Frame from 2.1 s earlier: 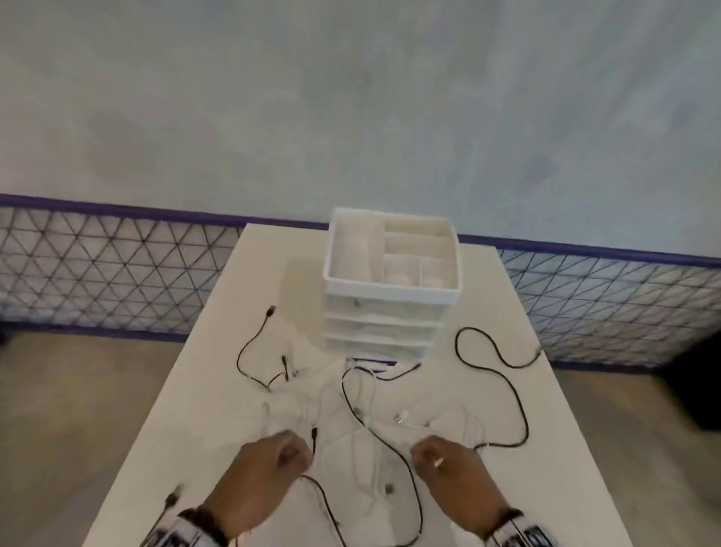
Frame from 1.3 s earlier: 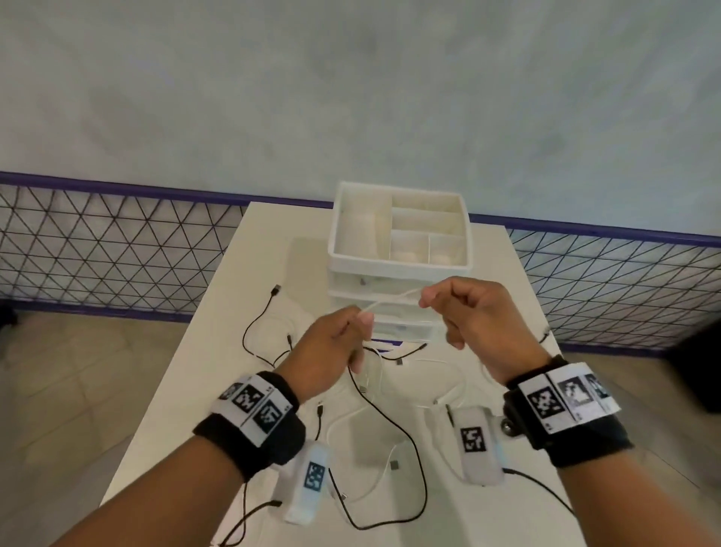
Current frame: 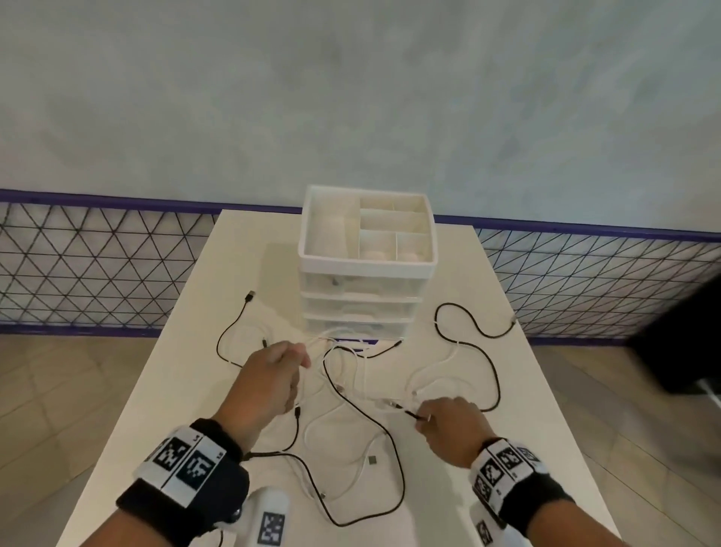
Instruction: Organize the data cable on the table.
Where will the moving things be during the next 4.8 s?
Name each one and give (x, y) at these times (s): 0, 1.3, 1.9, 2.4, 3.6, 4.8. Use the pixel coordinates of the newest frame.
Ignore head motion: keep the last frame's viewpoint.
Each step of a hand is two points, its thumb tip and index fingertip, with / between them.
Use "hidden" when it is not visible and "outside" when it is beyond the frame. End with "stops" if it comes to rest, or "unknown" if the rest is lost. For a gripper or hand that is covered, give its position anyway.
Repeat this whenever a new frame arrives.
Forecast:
bunch of black and white data cables: (366, 389) (405, 229) (343, 248) (391, 170) (407, 334) (385, 297)
left hand: (299, 347)/(307, 368) (274, 243)/(272, 272) (182, 159)/(189, 161) (227, 213)/(236, 238) (336, 332)/(337, 356) (348, 319)/(355, 339)
right hand: (420, 424)/(419, 426) (452, 298)/(447, 312) (419, 308)/(412, 331) (499, 213)/(496, 206) (488, 267)/(498, 261) (403, 293)/(406, 295)

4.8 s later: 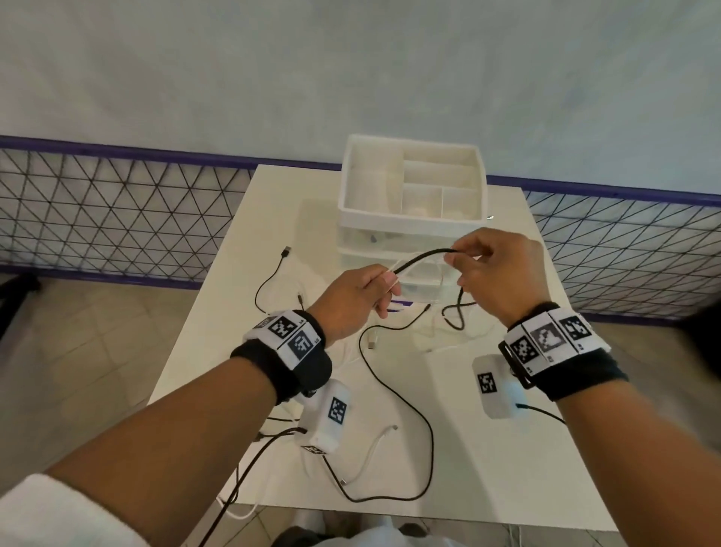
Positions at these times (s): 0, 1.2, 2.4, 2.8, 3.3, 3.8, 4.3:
bunch of black and white data cables: (428, 255) (412, 278) (433, 274) (401, 289) (380, 315) (370, 313) (387, 300)
left hand: (388, 275)/(395, 296) (352, 260)/(364, 281) (387, 258)/(396, 281) (348, 266)/(360, 282) (325, 290)/(329, 313) (322, 295)/(326, 311) (311, 262)/(319, 277)
right hand: (449, 251)/(452, 253) (549, 207)/(547, 205) (432, 251)/(435, 248) (433, 299)/(436, 270) (339, 447)/(341, 441) (389, 333)/(385, 341) (502, 262)/(501, 267)

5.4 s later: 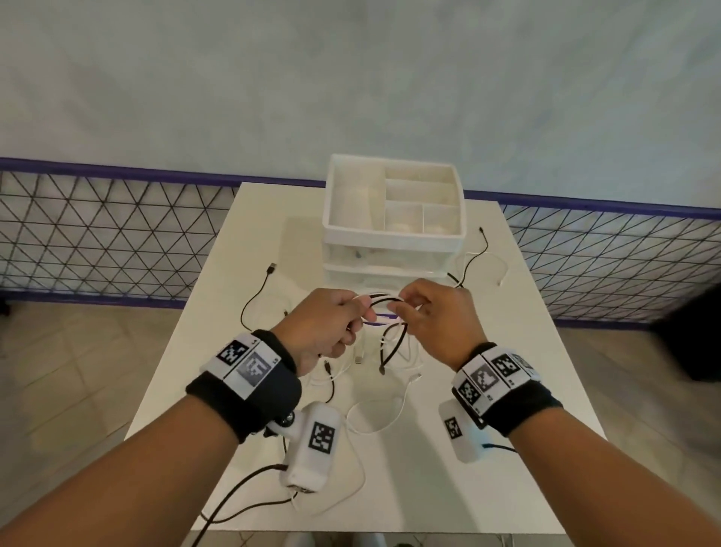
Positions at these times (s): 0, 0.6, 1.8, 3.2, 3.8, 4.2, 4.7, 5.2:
bunch of black and white data cables: (389, 316) (383, 313) (353, 304) (413, 291) (367, 302) (389, 265) (367, 207) (408, 260)
left hand: (366, 298)/(374, 320) (343, 289)/(346, 316) (334, 300)/(332, 324) (385, 267)/(378, 287) (316, 269)/(310, 284) (364, 238)/(368, 258) (279, 164)/(282, 186) (329, 257)/(317, 274)
right hand: (389, 302)/(400, 305) (392, 307)/(400, 317) (366, 316)/(360, 321) (493, 187)/(483, 199) (502, 252)/(501, 241) (364, 285)/(371, 237) (410, 269)/(412, 292) (473, 258)/(501, 220)

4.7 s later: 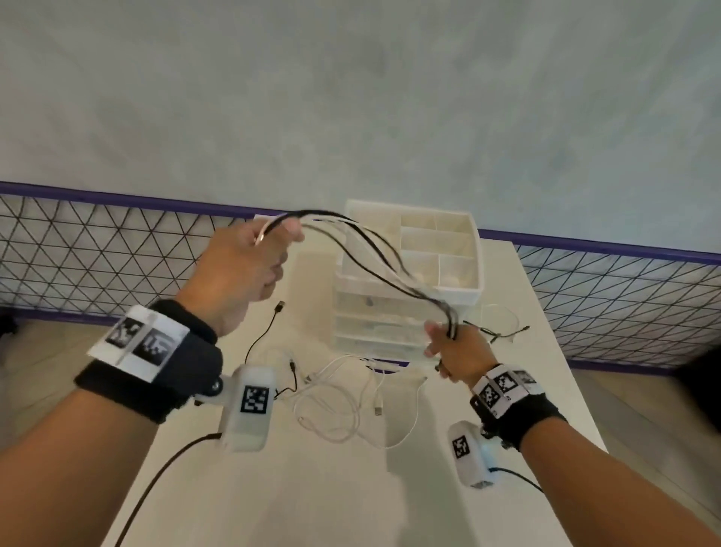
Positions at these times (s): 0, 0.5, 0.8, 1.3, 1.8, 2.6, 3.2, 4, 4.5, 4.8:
bunch of black and white data cables: (383, 262) (423, 314) (409, 366) (392, 351) (393, 352) (397, 348) (384, 360) (385, 338) (386, 347) (382, 365)
left hand: (295, 223)/(297, 244) (341, 312)/(328, 331) (373, 332)/(360, 345) (346, 289)/(344, 311) (346, 321)/(330, 340) (365, 315)/(355, 335) (320, 324)/(325, 337) (352, 322)/(347, 338) (332, 289)/(307, 300) (322, 297)/(296, 313)
right hand: (425, 322)/(426, 346) (491, 312)/(520, 273) (458, 395)/(453, 400) (389, 426)/(373, 425) (496, 272)/(489, 271) (403, 312)/(409, 320) (450, 362)/(455, 330) (352, 366)/(358, 373) (464, 359)/(460, 364) (498, 296)/(494, 331)

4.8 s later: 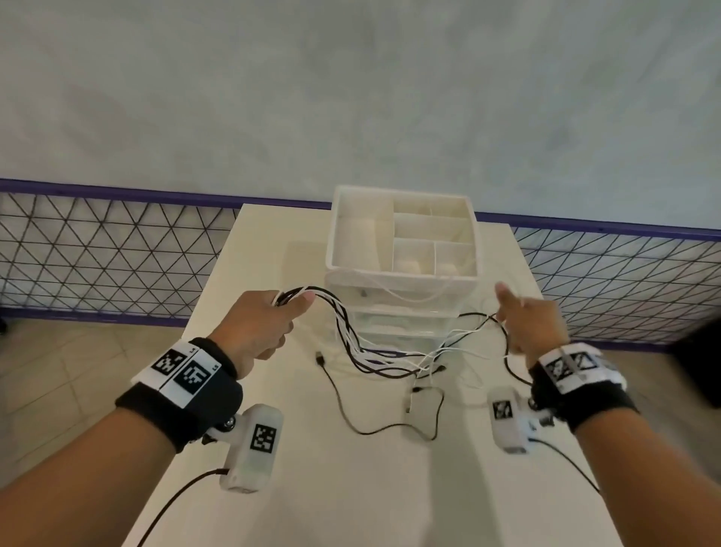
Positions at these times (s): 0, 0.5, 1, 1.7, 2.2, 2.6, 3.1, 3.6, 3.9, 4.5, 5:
bunch of black and white data cables: (377, 361) (391, 369) (370, 356) (379, 354) (385, 317) (375, 337) (396, 325) (392, 324) (401, 318) (385, 309) (338, 306)
left hand: (312, 291)/(285, 309) (326, 307)/(314, 328) (344, 306)/(347, 323) (307, 286)/(305, 300) (383, 319)/(373, 332) (298, 359)/(299, 363) (393, 389)/(380, 297) (367, 368)/(352, 356) (392, 301)/(379, 328) (345, 252)/(316, 291) (305, 236)/(275, 277)
right hand: (497, 283)/(493, 319) (438, 386)/(460, 381) (389, 385)/(382, 389) (516, 321)/(525, 324) (359, 328)/(360, 318) (421, 334)/(432, 335) (394, 331)/(415, 346) (407, 335)/(431, 353) (397, 328)/(419, 344) (429, 345)/(439, 319) (451, 372)/(470, 390)

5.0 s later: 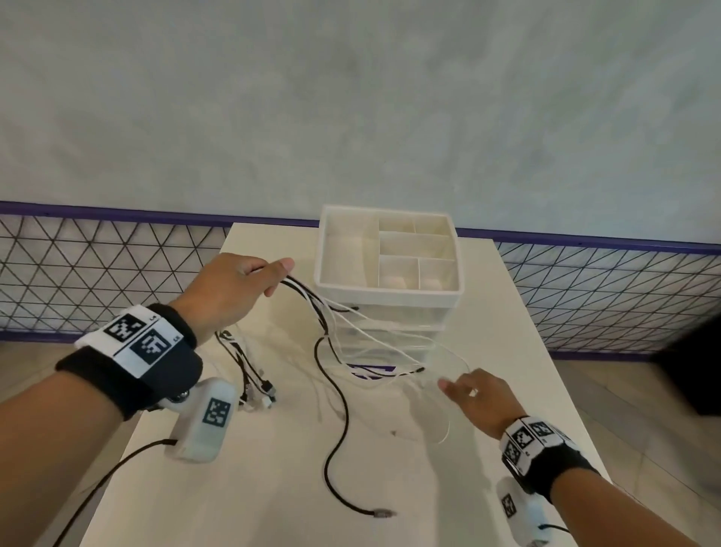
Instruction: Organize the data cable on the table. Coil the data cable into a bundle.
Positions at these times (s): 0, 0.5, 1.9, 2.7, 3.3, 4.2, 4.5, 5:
bunch of black and white data cables: (324, 321) (351, 315) (421, 381) (446, 376) (435, 370) (403, 369) (397, 377) (392, 362)
left hand: (292, 255)/(263, 294) (339, 264)/(311, 304) (413, 350)/(402, 382) (424, 400)/(400, 416) (358, 340)/(358, 363) (358, 347)/(379, 375) (365, 337)/(375, 372) (383, 334)/(391, 357)
right hand: (438, 384)/(457, 402) (382, 367)/(398, 308) (439, 353)/(437, 412) (480, 351)/(474, 343) (508, 323)/(503, 323) (408, 377)/(403, 369) (389, 388)/(397, 387) (369, 373)/(385, 356)

